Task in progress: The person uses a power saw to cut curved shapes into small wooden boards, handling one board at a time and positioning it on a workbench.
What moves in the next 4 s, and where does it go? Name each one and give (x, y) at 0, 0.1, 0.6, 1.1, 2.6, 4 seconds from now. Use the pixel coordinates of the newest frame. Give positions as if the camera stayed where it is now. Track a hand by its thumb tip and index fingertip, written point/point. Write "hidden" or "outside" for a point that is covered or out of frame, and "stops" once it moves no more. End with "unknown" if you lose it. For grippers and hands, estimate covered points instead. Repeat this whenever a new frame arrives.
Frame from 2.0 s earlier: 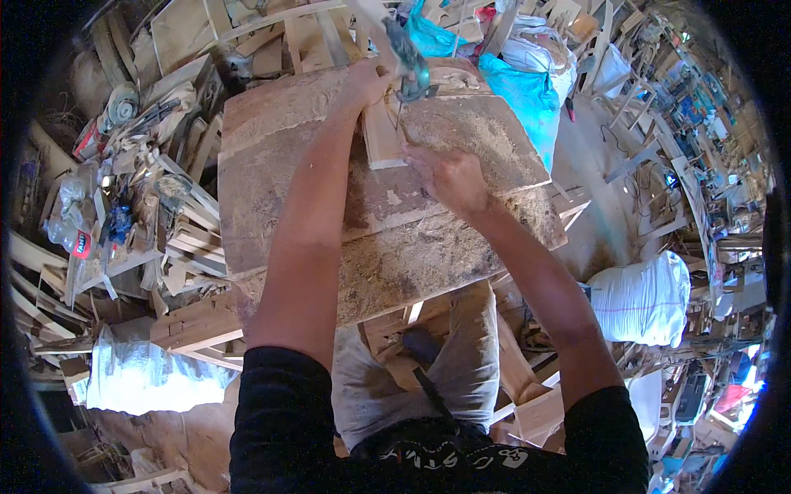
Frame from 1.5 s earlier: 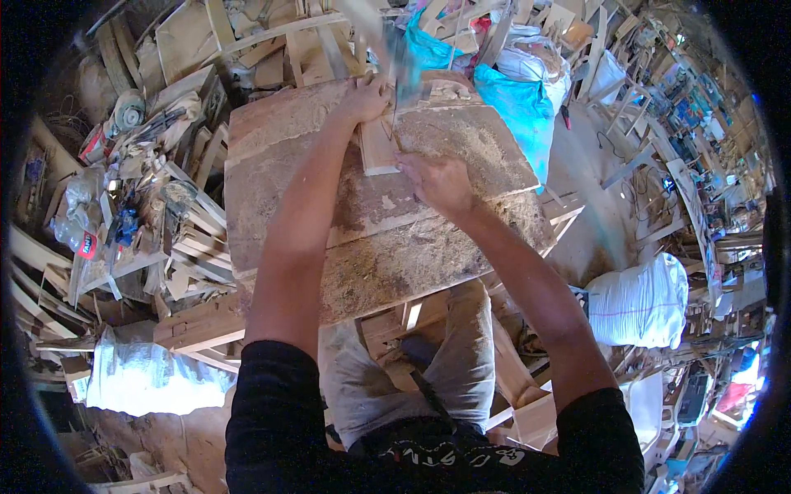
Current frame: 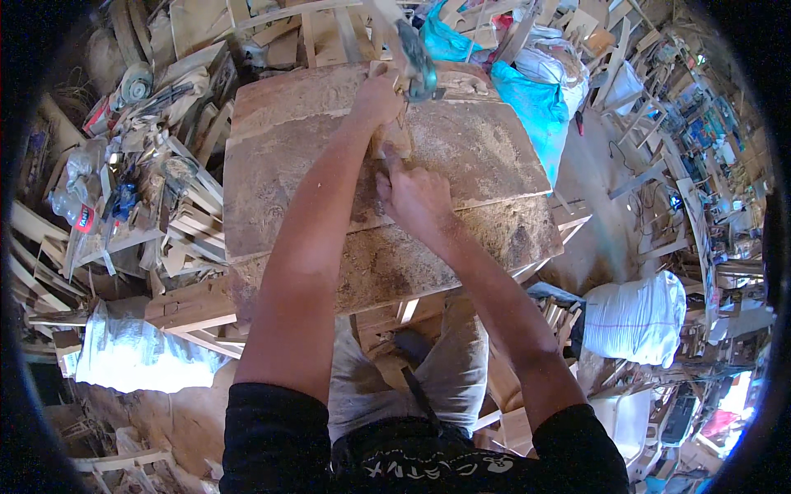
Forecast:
curved wooden board: (392, 126) (389, 125) (392, 124) (396, 124) (387, 115) (377, 114)
right hand: (383, 180)/(392, 145) (381, 180)/(389, 144) (383, 179)/(391, 141) (386, 179)/(394, 143) (383, 181)/(386, 134) (406, 251)/(409, 223)

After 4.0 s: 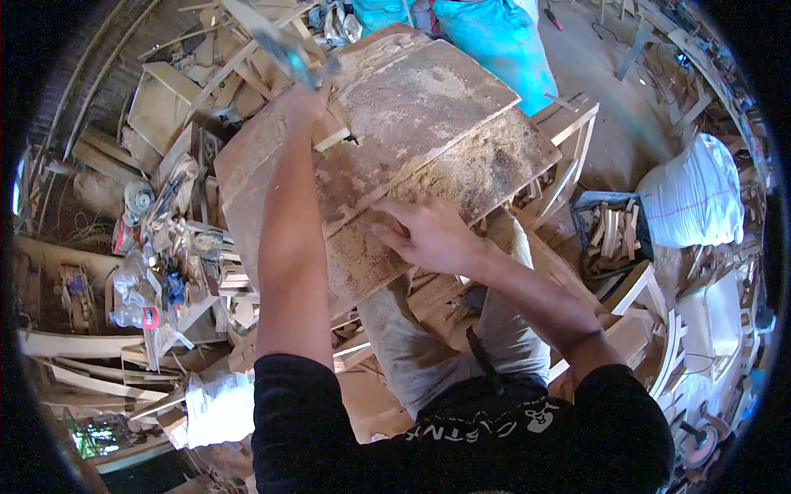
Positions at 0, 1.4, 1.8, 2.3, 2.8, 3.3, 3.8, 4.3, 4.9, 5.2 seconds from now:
curved wooden board: (324, 121) (307, 126) (300, 127) (274, 231) (274, 231) (280, 237) (346, 248) (397, 219) (386, 195) (382, 186)
small thin wood offcut: hidden hidden hidden (312, 132) (323, 112) (631, 146) hidden hidden hidden hidden
left hand: (330, 81)/(313, 81) (306, 89)/(292, 80) (305, 94)/(296, 79) (246, 247)/(232, 228) (279, 313)/(255, 290) (272, 257)/(283, 228) (303, 225)/(312, 210) (298, 199)/(285, 197) (312, 125)/(295, 126) (307, 116)/(291, 117)
right hand: (383, 231)/(375, 205) (425, 258)/(420, 240) (450, 262)/(445, 244) (446, 198)/(444, 193) (320, 108)/(334, 91) (627, 137)/(624, 134) (434, 304)/(434, 258) (431, 289)/(417, 225) (400, 283)/(380, 205) (390, 266)/(375, 193)

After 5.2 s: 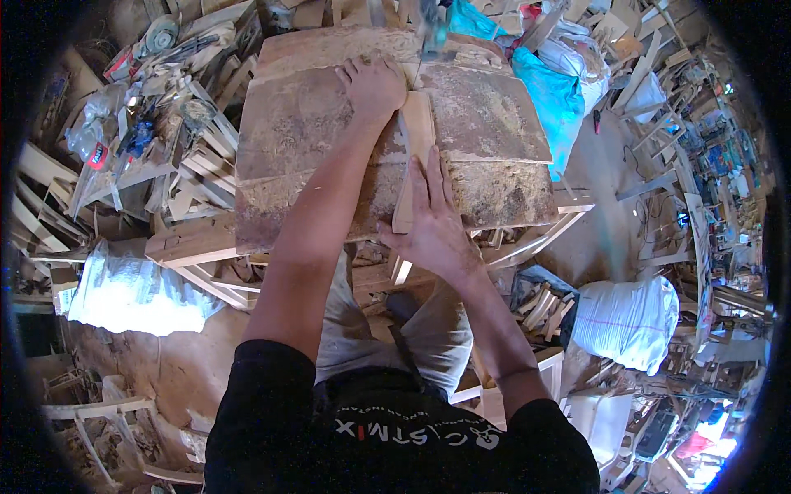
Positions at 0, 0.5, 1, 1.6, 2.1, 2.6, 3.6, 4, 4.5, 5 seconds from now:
curved wooden board: (418, 156) (419, 150) (421, 148) (417, 147) (418, 144) (419, 140) (420, 137) stops
right hand: (387, 224)/(421, 156) (388, 216)/(419, 151) (394, 214)/(419, 148) (381, 216)/(413, 148) (382, 218)/(415, 145) (386, 217)/(414, 143) (393, 205)/(418, 136) (395, 202)/(418, 135) stops

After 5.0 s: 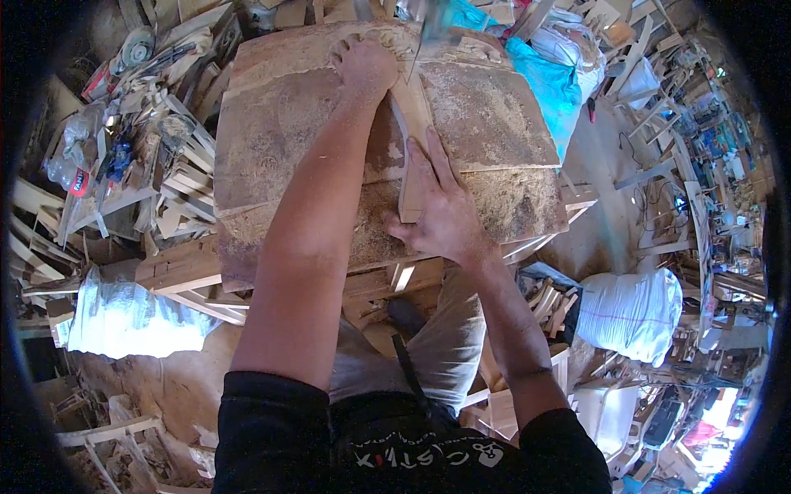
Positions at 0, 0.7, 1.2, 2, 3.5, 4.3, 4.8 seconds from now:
curved wooden board: (417, 138) (415, 132) (416, 129) (414, 123) (406, 114) (402, 105) (403, 105)
left hand: (383, 57)/(363, 42) (378, 51)/(362, 40) (380, 51)/(362, 40) (381, 47)/(364, 36) (378, 39)/(362, 28) (387, 43)/(376, 35) (401, 54)/(399, 41)
right hand: (395, 216)/(417, 139) (395, 211)/(416, 135) (392, 207)/(418, 131) (391, 204)/(413, 125) (378, 192)/(405, 114) (366, 184)/(400, 111) (360, 175)/(368, 139)

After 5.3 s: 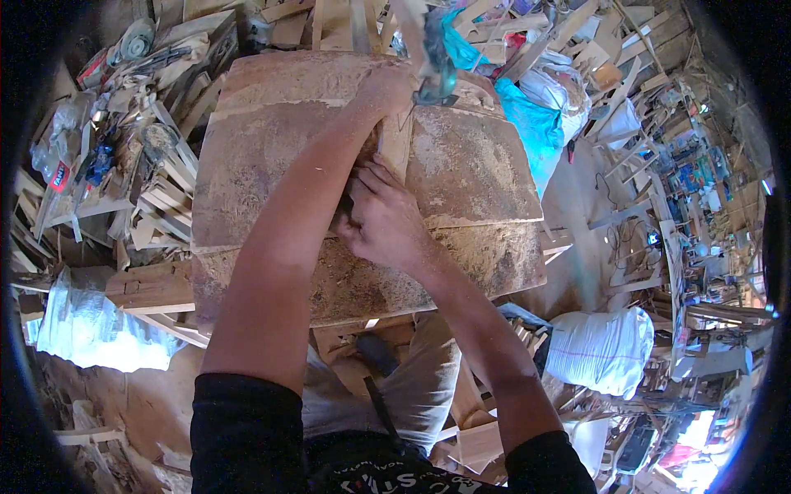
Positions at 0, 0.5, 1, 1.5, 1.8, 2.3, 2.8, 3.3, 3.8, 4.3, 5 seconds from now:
curved wooden board: (393, 142) (391, 138) (389, 138) (389, 134) (390, 132) (394, 133) (385, 127) (373, 122) (389, 123) stops
left hand: (399, 93)/(402, 79) (397, 93)/(400, 81) (401, 85)/(404, 75) (404, 89)/(406, 73) (412, 82)/(417, 71) (420, 85)/(421, 75) (400, 90)/(407, 80) (393, 83)/(391, 69) (409, 80)/(408, 72) (409, 82)/(399, 75) (394, 75)/(387, 74)
right hand: (342, 218)/(350, 184) (338, 216)/(345, 175) (328, 211)/(340, 170) (322, 207)/(337, 164) (327, 205)/(339, 159) (331, 194)/(341, 149) (331, 185)/(332, 152) (304, 196)/(316, 143) (326, 198)/(336, 153) (354, 208)/(345, 166) (370, 204)/(344, 169)

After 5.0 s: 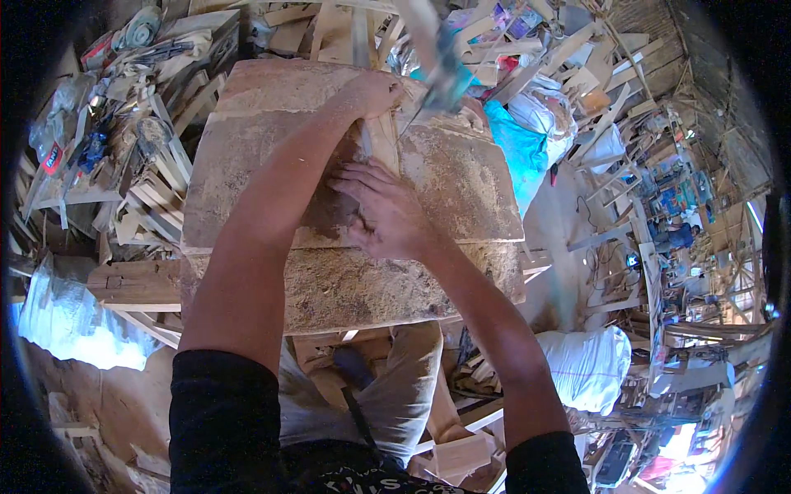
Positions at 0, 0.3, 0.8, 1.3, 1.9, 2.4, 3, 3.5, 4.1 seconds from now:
curved wooden board: (381, 137) (381, 138) (376, 136) (363, 141) (345, 161) (346, 159) (346, 164) (361, 169) (372, 166)
long narrow wood offcut: hidden hidden hidden hidden (367, 168) (402, 155) (390, 149) (399, 161) (398, 163)
left hand: (393, 93)/(386, 91) (393, 90)/(390, 87) (391, 80)/(384, 72) (379, 84)/(375, 72) (378, 91)/(374, 81) (382, 91)/(378, 77) (372, 79)/(364, 70) (372, 94)/(374, 84) (387, 98)/(380, 90)
right hand: (361, 217)/(339, 181) (360, 218)/(340, 181) (353, 215)/(342, 176) (337, 218)/(329, 178) (423, 184)/(423, 179) (419, 173)/(416, 187) (399, 178)/(398, 194) (406, 203)/(396, 208) (406, 188)/(411, 196)

